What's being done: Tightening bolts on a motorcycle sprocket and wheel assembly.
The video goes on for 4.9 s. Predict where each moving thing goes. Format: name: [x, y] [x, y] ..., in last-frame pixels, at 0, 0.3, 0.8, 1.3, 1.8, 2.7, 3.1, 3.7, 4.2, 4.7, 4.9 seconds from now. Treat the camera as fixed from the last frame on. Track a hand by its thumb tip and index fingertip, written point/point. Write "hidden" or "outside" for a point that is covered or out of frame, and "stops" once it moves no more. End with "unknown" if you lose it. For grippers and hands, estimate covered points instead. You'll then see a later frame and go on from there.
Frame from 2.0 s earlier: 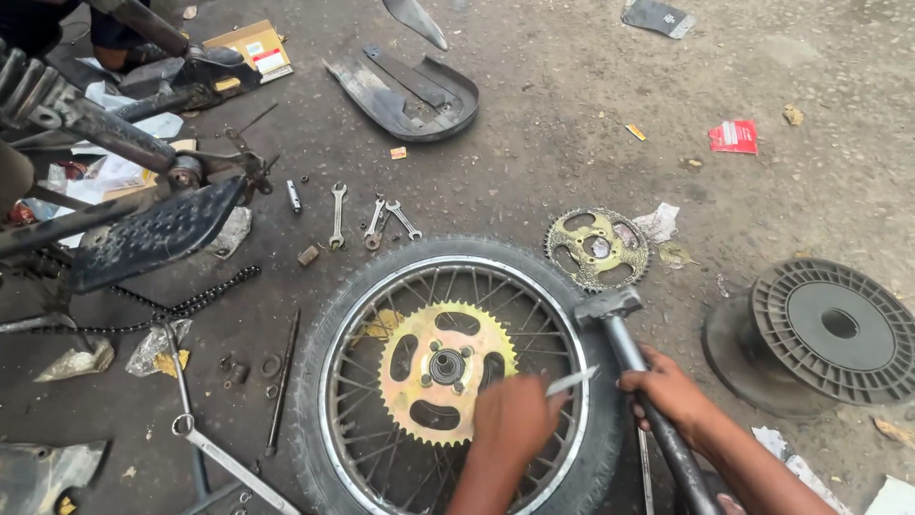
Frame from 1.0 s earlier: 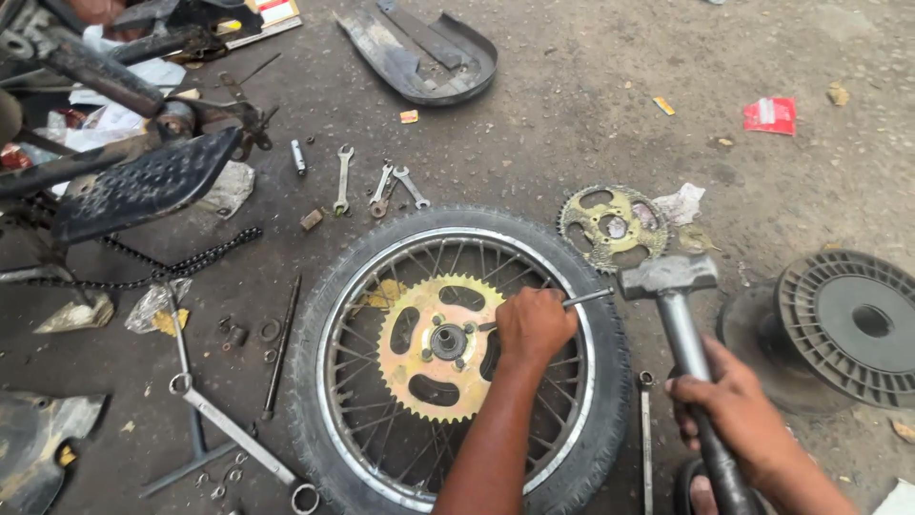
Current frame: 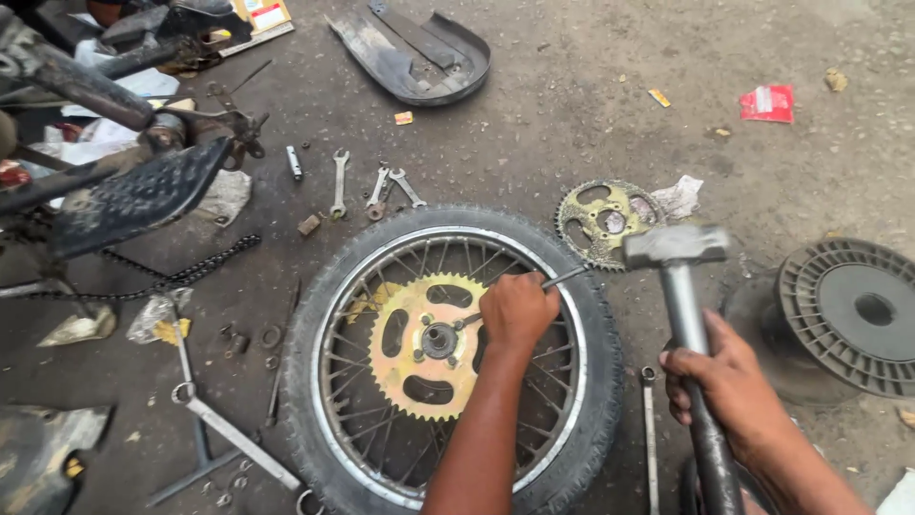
steel hammer: [692, 343] [805, 293] [692, 328] [677, 333] [790, 294] [722, 314] [629, 371] [679, 330] [616, 369] [682, 326] [660, 352]
thin steel chisel: [523, 296] [526, 297] [536, 299] [526, 292] [519, 295] [519, 295] [520, 298] [519, 294] [505, 309] [520, 293] [518, 283]
left hand: [553, 288]/[541, 284] [553, 285]/[540, 285] [573, 278]/[550, 287] [558, 280]/[546, 278] [548, 281]/[533, 281] [548, 282]/[538, 278] [562, 293]/[544, 293] [544, 284]/[532, 280] [544, 297]/[528, 294] [546, 286]/[533, 284] [545, 273]/[532, 270]
right hand: [669, 352]/[683, 308] [738, 311]/[763, 288] [665, 339]/[678, 288] [649, 345]/[666, 296] [728, 299]/[752, 283] [690, 325]/[720, 271] [632, 399]/[626, 339] [651, 347]/[659, 291] [612, 396]/[607, 345] [654, 345]/[665, 291] [636, 362]/[647, 320]

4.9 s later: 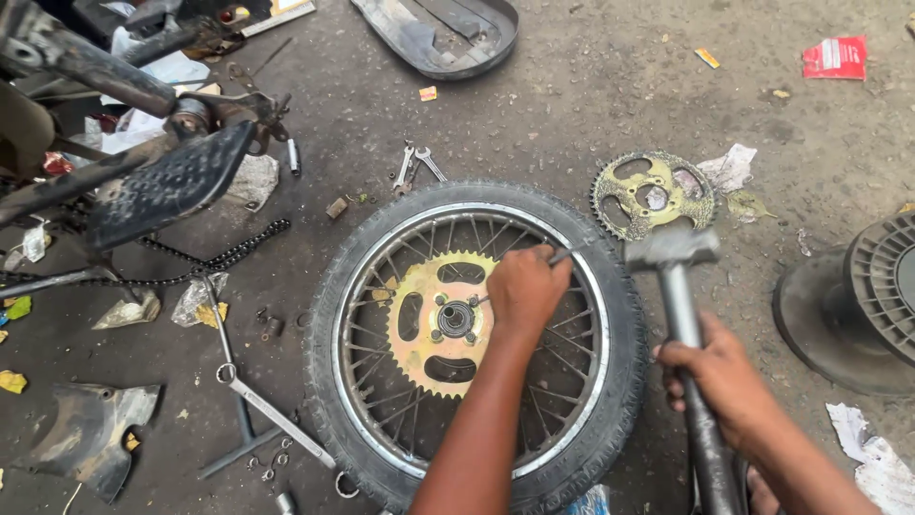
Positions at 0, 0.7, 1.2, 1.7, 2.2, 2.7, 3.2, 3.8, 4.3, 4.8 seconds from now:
steel hammer: [686, 340] [674, 357] [707, 341] [685, 327] [670, 306] [661, 306] [672, 306] [769, 252] [701, 283] [681, 301]
thin steel chisel: [535, 270] [525, 463] [535, 296] [524, 274] [516, 269] [521, 273] [516, 280] [511, 275] stops
spoked motorcycle wheel with gold sprocket: [466, 335] [453, 349] [469, 345] stops
left hand: [563, 260]/[550, 257] [563, 453]/[543, 441] [588, 270]/[565, 277] [555, 257]/[538, 263] [540, 247]/[527, 253] [544, 249]/[534, 262] [543, 253]/[533, 267] [535, 250]/[526, 261] [545, 242]/[531, 253] [542, 255]/[531, 251]
right hand: [659, 351]/[673, 307] [650, 356]/[661, 318] [680, 339]/[698, 295] [658, 330]/[673, 281] [644, 318]/[659, 260] [637, 314]/[645, 265] [650, 333]/[655, 273] [715, 267]/[739, 231] [674, 302]/[682, 249] [656, 311]/[669, 260]

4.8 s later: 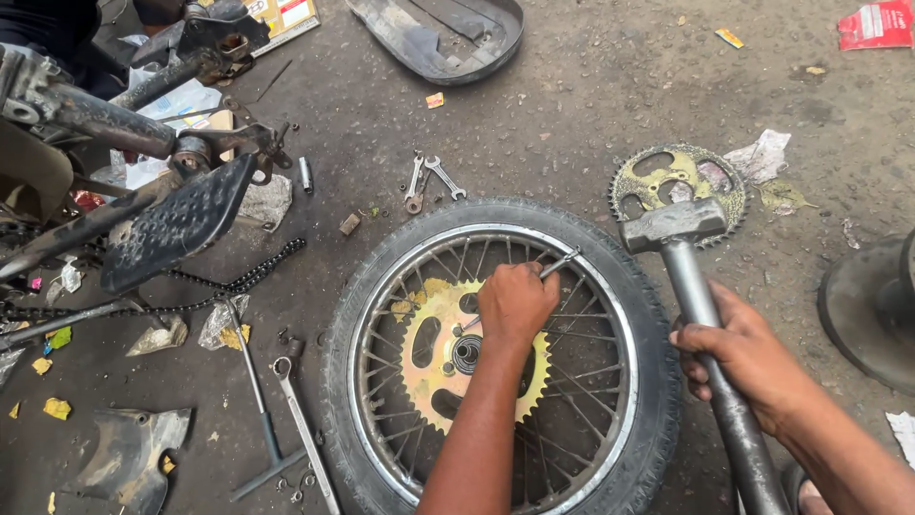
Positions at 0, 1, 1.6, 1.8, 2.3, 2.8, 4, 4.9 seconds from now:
steel hammer: [703, 322] [710, 314] [653, 321] [691, 302] [726, 292] [737, 283] [668, 308] [717, 364]
thin steel chisel: [519, 292] [513, 286] [507, 298] [505, 293] [511, 295] [507, 295] [511, 293] [422, 484]
left hand: [550, 273]/[539, 268] [538, 270]/[528, 264] [537, 275]/[522, 276] [538, 276]/[528, 275] [539, 279]/[527, 274] [536, 279]/[526, 278] [538, 272]/[526, 279] [431, 459]/[409, 456]
right hand: [675, 335]/[689, 275] [687, 340]/[690, 271] [643, 335]/[645, 272] [673, 333]/[671, 271] [700, 314]/[705, 246] [706, 298]/[713, 229] [666, 321]/[671, 253] [720, 392]/[719, 321]

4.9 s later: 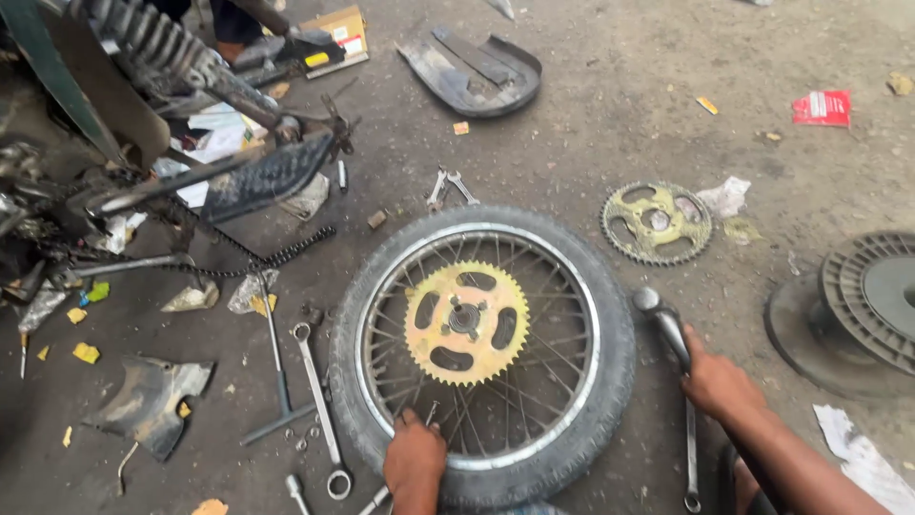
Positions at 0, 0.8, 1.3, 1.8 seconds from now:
steel hammer: [686, 358] [716, 363] [704, 360] [716, 351]
thin steel chisel: [420, 441] [545, 444] [523, 289] [512, 292]
left hand: [430, 418]/[411, 416] [553, 423]/[539, 419] [568, 282]/[544, 273] [533, 276]/[529, 276]
right hand: [687, 381]/[690, 321] [695, 371]/[699, 320] [696, 378]/[702, 326] [696, 359]/[703, 329]

